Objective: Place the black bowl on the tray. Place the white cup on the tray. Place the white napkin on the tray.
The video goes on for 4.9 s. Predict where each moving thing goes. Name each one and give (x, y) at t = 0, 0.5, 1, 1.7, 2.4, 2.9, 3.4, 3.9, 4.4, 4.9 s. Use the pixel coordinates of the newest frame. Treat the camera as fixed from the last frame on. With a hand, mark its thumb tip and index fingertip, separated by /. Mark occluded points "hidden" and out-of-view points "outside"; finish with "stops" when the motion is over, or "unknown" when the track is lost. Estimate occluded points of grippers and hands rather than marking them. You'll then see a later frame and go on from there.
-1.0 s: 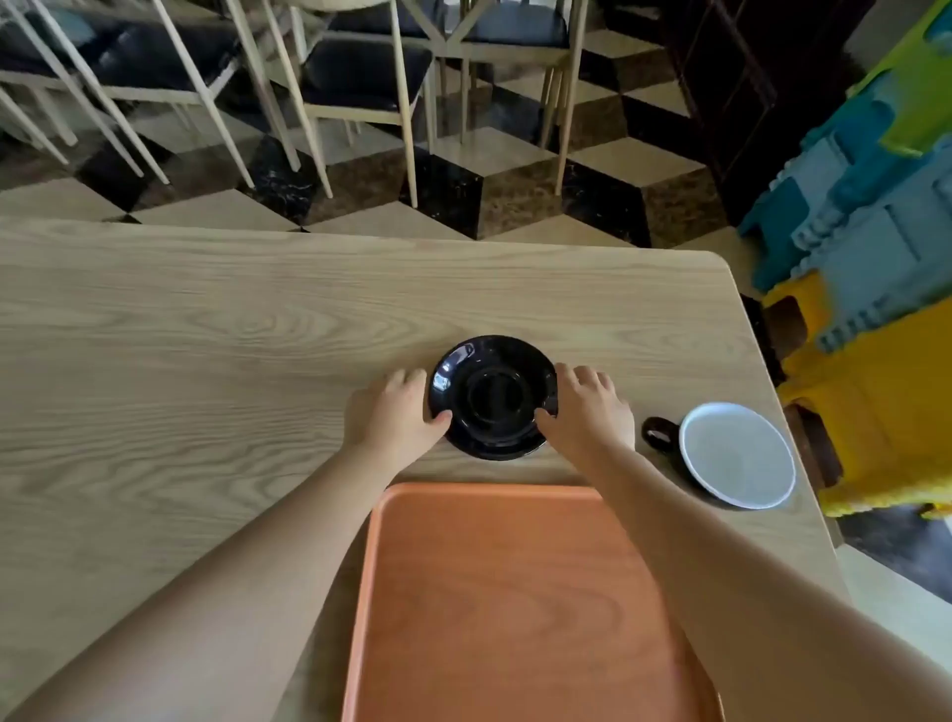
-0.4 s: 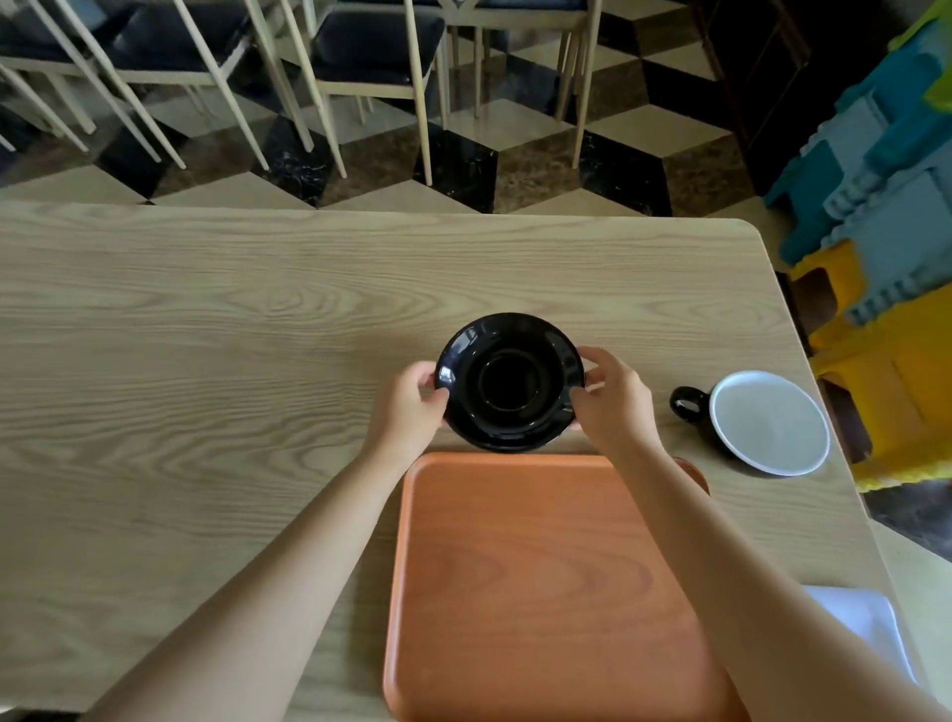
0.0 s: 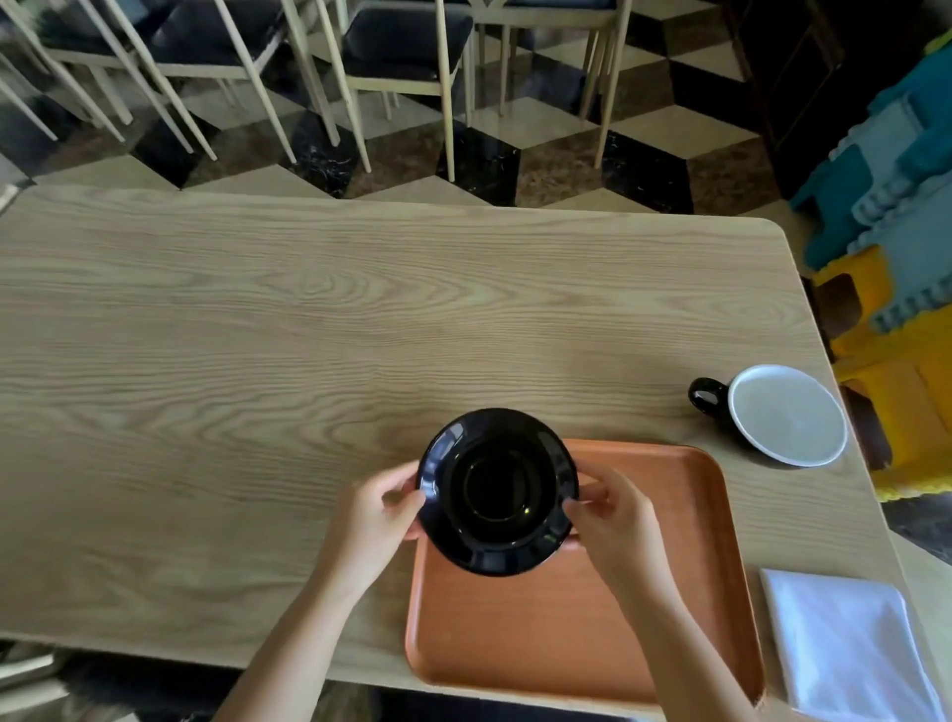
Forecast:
white cup with black handle: (784, 415) (784, 415) (784, 415) (772, 414) (735, 440) (684, 476) (695, 476) stops
folded white napkin: (848, 648) (848, 648) (848, 648) (848, 648) (848, 648) (848, 648) (848, 648) (848, 648) (878, 670) (871, 691)
left hand: (420, 492)/(437, 455) (419, 512)/(426, 477) (461, 475)/(456, 457) (744, 409)/(735, 357) (679, 417)/(701, 389) (631, 460)/(649, 433) (650, 466)/(646, 433) (807, 676)/(807, 604) (819, 660)/(814, 583) (747, 634)/(782, 628)
right hand: (572, 507)/(560, 467) (570, 523)/(552, 481) (605, 505)/(596, 478) (816, 435)/(825, 411) (807, 459)/(780, 403) (750, 486)/(718, 437) (756, 493)/(745, 455) (866, 696)/(875, 637) (906, 686)/(922, 624) (913, 672)/(919, 621)

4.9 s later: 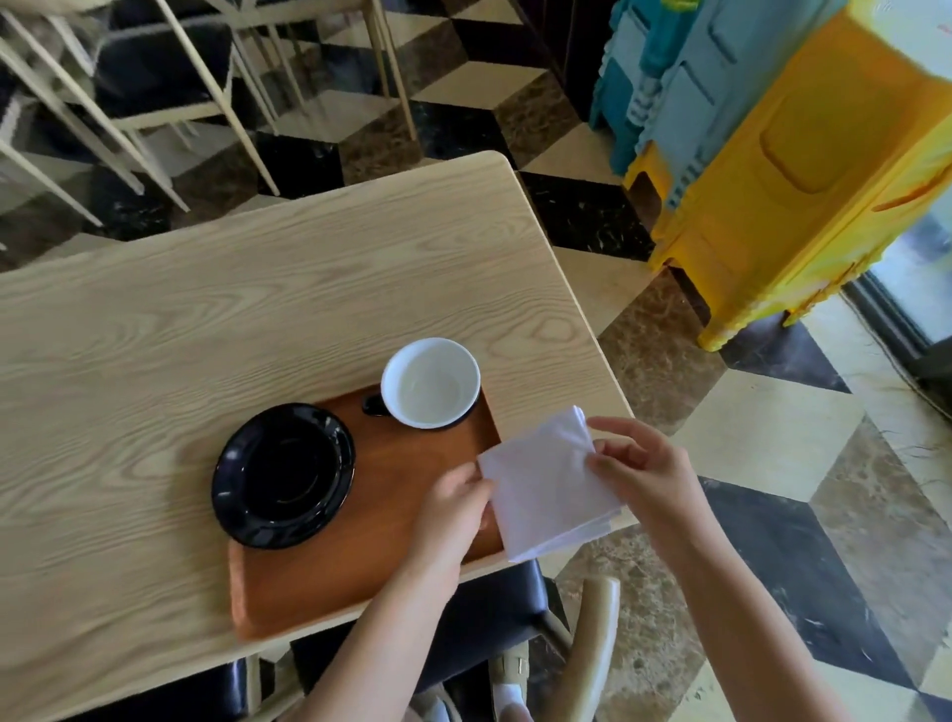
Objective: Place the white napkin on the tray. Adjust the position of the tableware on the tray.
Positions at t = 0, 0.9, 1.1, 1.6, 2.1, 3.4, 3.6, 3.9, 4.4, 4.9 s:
folded white napkin: (547, 485) (447, 505) (446, 507) (439, 506) (439, 506) (450, 505) (452, 504) (437, 510) stops
left hand: (491, 486)/(511, 470) (428, 560)/(412, 505) (429, 562)/(424, 510) (346, 542)/(334, 489) (290, 577)/(280, 535) (460, 562)/(455, 505) (447, 554)/(450, 502) (432, 570)/(438, 519) (426, 563)/(429, 513) (394, 394)/(378, 387)
right hand: (590, 460)/(582, 423) (494, 548)/(485, 501) (480, 538)/(484, 495) (401, 531)/(394, 482) (354, 542)/(342, 501) (478, 520)/(475, 479) (495, 537)/(477, 487) (481, 546)/(463, 494) (471, 546)/(457, 499) (464, 369)/(469, 352)

